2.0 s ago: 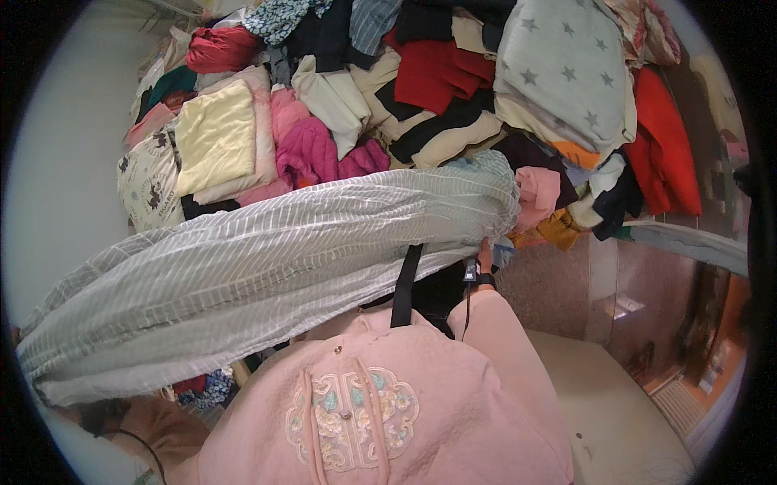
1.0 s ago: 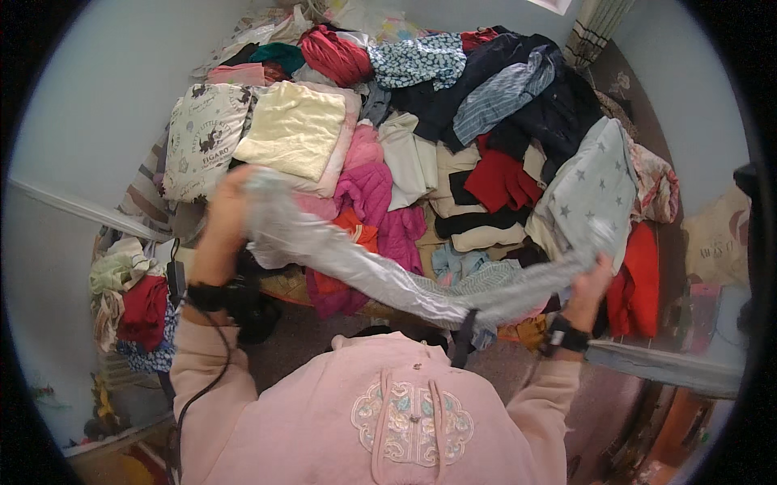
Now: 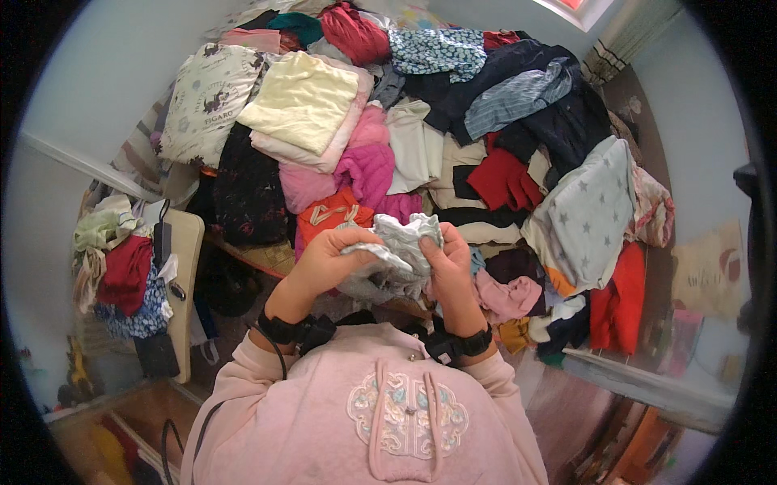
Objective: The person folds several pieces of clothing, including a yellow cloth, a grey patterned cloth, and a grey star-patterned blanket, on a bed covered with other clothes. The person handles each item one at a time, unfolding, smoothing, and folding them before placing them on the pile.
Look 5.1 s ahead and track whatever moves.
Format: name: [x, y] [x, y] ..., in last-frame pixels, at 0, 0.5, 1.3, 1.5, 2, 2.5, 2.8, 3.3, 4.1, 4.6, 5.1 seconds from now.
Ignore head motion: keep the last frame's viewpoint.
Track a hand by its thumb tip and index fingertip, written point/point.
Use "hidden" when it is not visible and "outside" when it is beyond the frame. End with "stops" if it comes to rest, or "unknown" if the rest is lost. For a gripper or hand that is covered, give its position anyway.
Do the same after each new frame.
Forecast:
grey cloth with white line pattern: [391, 261] [398, 249] [404, 251] [399, 251] [405, 252] [409, 242] [413, 242] [411, 247] [371, 231] stops
left hand: [374, 255]/[381, 247] [398, 271]/[414, 264] [405, 237]/[410, 228] [399, 229]/[404, 220] [402, 235]/[412, 223] [397, 233]/[401, 221] [404, 246]/[406, 234] [405, 244]/[401, 231] [415, 263]/[420, 252] [407, 257]/[412, 245] [407, 259]/[409, 239]
right hand: [423, 239]/[424, 231] [422, 245]/[433, 227] [418, 238]/[423, 226] [411, 246]/[414, 228] [415, 241]/[418, 232] [420, 240]/[419, 231] [420, 241]/[421, 230] [426, 242]/[426, 233] [426, 247]/[424, 233] [428, 259]/[430, 239] [425, 254]/[420, 236]

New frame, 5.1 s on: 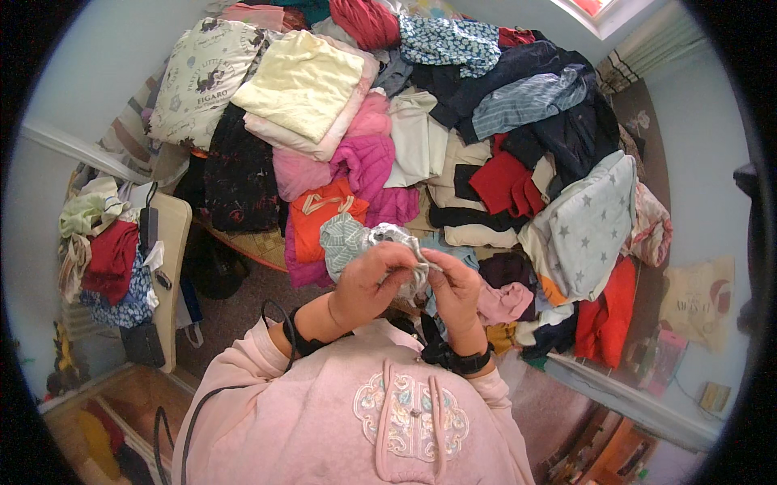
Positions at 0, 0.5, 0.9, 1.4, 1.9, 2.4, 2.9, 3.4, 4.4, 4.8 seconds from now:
grey cloth with white line pattern: [376, 239] [403, 267] [396, 234] [362, 242] [342, 241] [381, 229] [377, 235] [370, 242] [406, 267] [403, 270]
left hand: [409, 277]/[414, 257] [397, 250]/[407, 239] [392, 207]/[401, 191] [383, 209]/[381, 186] [310, 172]/[325, 154] [186, 131]/[194, 123] [187, 159]/[192, 149] [180, 178]/[183, 166] [397, 286]/[399, 278] [388, 272]/[385, 263]
right hand: [426, 268]/[423, 250] [420, 264]/[420, 246] [425, 250]/[431, 242] [435, 252]/[438, 256] [430, 249]/[420, 244] [490, 279]/[492, 272] [502, 287]/[492, 270] [486, 286]/[491, 286] [426, 284]/[413, 278] [395, 316]/[391, 311]

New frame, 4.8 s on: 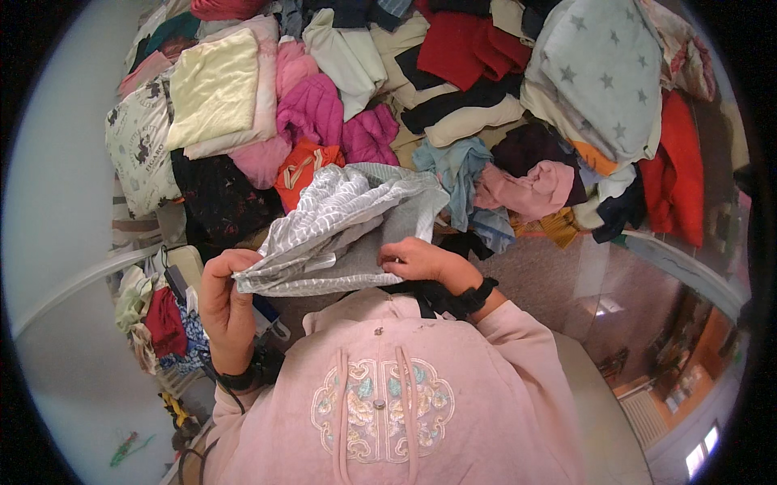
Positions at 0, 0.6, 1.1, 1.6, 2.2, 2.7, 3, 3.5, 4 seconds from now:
grey cloth with white line pattern: [340, 228] [334, 226] [330, 233] [306, 244] [297, 249] [301, 244] [300, 240] [288, 239] [224, 254]
left hand: [247, 278]/[248, 266] [242, 294]/[240, 280] [230, 301]/[226, 283] [143, 312]/[142, 294] [133, 310]/[131, 295] [129, 300]/[128, 282] [127, 297]/[128, 282] [119, 293]/[120, 277] [106, 288]/[103, 274]
right hand: [388, 266]/[384, 261] [352, 279]/[333, 266] [350, 281]/[353, 278] [431, 253]/[426, 243] [449, 267]/[437, 255] [466, 272]/[462, 254] [470, 273]/[474, 259] [492, 257]/[493, 247] [668, 149]/[656, 122]

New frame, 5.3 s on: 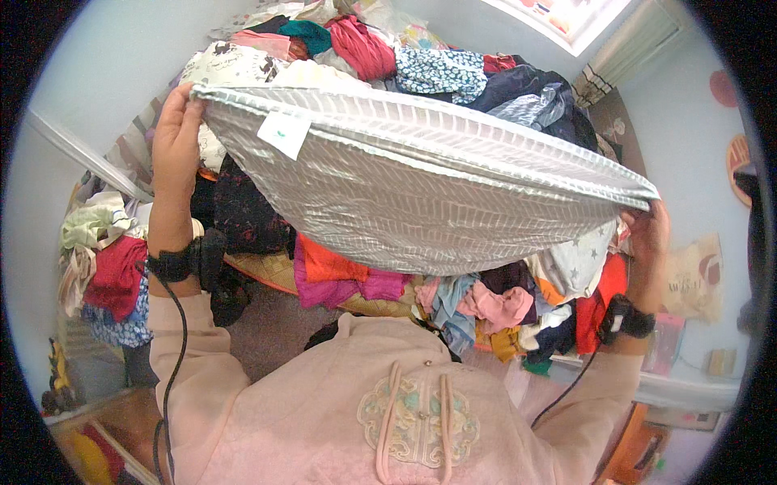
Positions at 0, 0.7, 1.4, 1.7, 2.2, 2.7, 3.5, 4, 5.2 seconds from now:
grey cloth with white line pattern: [413, 179] [374, 180] [361, 273] [362, 285] [361, 265] [359, 263] [362, 260] [340, 238] [338, 265]
left hand: [198, 95]/[206, 83] [102, 201]/[102, 185] [270, 353]/[269, 346] [271, 374]/[270, 368] [258, 289]/[261, 287] [296, 289]/[291, 291] [298, 287]/[299, 287] [304, 272]/[307, 266] [293, 264]/[295, 251]
right hand: [648, 189]/[634, 180] [652, 219]/[639, 201] [469, 323]/[461, 319] [468, 341]/[461, 339] [463, 276]/[455, 278] [424, 287]/[421, 291] [437, 258]/[432, 259] [328, 245]/[325, 232] [377, 265]/[364, 267]

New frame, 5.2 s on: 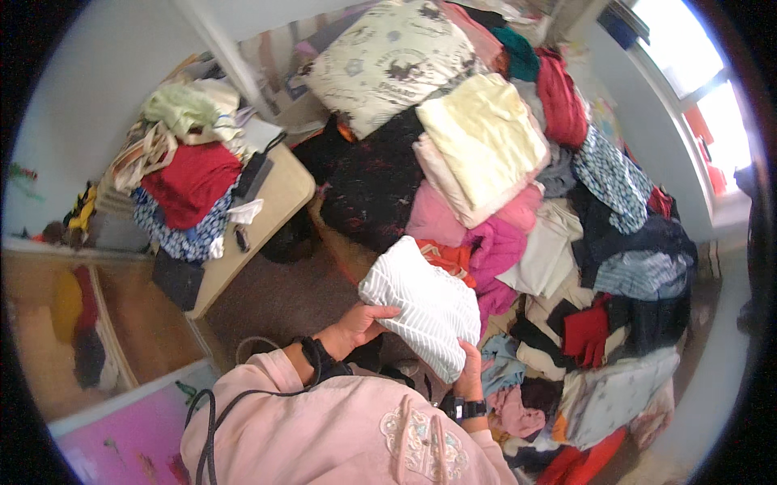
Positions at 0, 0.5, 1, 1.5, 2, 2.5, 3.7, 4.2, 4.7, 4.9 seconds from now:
grey cloth with white line pattern: [422, 303] [424, 300] [490, 95] [482, 129] stops
grey star-patterned blanket: [617, 394] [617, 394] [617, 394] [617, 394] [617, 394] [619, 390] [609, 404] [619, 409] [610, 421] [608, 426]
left hand: [398, 309]/[404, 291] [388, 282]/[391, 271] [420, 126]/[417, 113] [506, 280]/[519, 274] [474, 345]/[478, 341] [485, 387]/[487, 382] [568, 387]/[562, 386] [560, 425]/[570, 413] [565, 404]/[570, 380] [561, 380]/[570, 350]
right hand: [463, 343]/[449, 332] [467, 323]/[458, 310] [540, 242]/[541, 224] [479, 413]/[478, 407] [529, 437]/[530, 435] [572, 426]/[571, 432] [544, 444]/[548, 431] [588, 425]/[593, 424] [585, 461]/[585, 449] [571, 484]/[573, 473]

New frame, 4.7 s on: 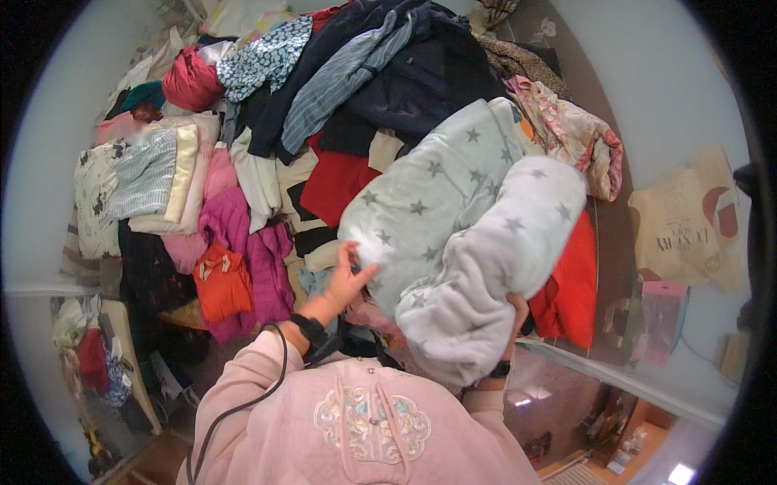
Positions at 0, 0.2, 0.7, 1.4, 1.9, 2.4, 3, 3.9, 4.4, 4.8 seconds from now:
grey star-patterned blanket: [461, 230] [471, 238] [484, 266] [206, 265] [222, 279] [198, 284] [206, 286] [268, 273] [224, 273] [241, 276]
left hand: [377, 270]/[358, 243] [366, 249]/[337, 217] [393, 251]/[388, 228] [157, 318]/[155, 293] [238, 313]/[237, 311] [262, 329]/[273, 316] [302, 372]/[323, 352] [269, 296]/[247, 287] [173, 294]/[176, 285] [119, 281]/[107, 280]
right hand: [507, 299]/[500, 282] [524, 340]/[521, 321] [518, 393]/[518, 376] [388, 301]/[387, 278] [291, 294]/[296, 281] [322, 291]/[343, 271] [349, 314]/[346, 285] [455, 312]/[451, 306] [440, 308]/[436, 301] [442, 314]/[434, 305]

